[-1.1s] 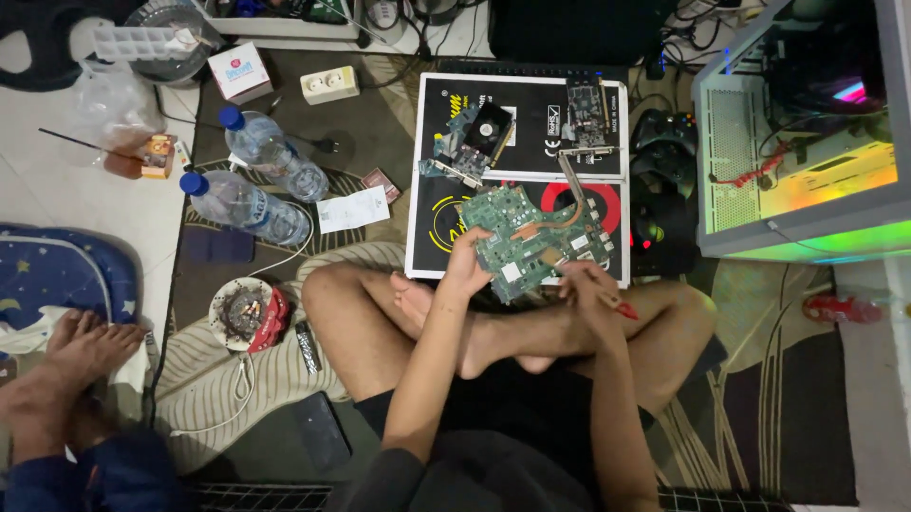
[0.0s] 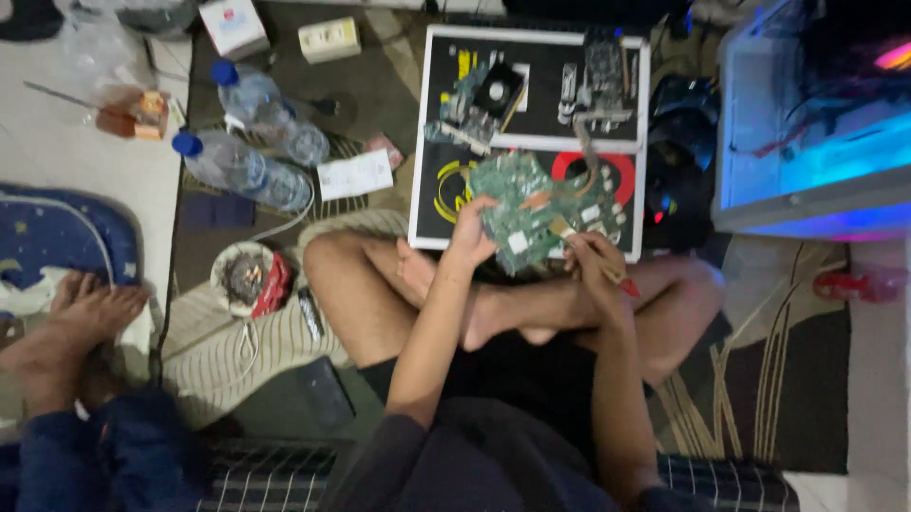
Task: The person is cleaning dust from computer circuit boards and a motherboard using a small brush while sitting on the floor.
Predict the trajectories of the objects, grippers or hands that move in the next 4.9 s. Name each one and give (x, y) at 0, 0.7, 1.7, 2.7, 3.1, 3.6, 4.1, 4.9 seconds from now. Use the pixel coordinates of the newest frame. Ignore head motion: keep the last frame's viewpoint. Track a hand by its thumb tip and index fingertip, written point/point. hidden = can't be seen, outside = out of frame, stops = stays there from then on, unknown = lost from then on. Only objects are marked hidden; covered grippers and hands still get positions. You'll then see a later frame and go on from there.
left hand: (493, 201)/(503, 199) (497, 210)/(499, 208) (511, 212)/(510, 210) (505, 203)/(499, 205) (499, 197)/(494, 205) (508, 202)/(496, 203) (504, 216)/(494, 203) (499, 226)/(492, 206)

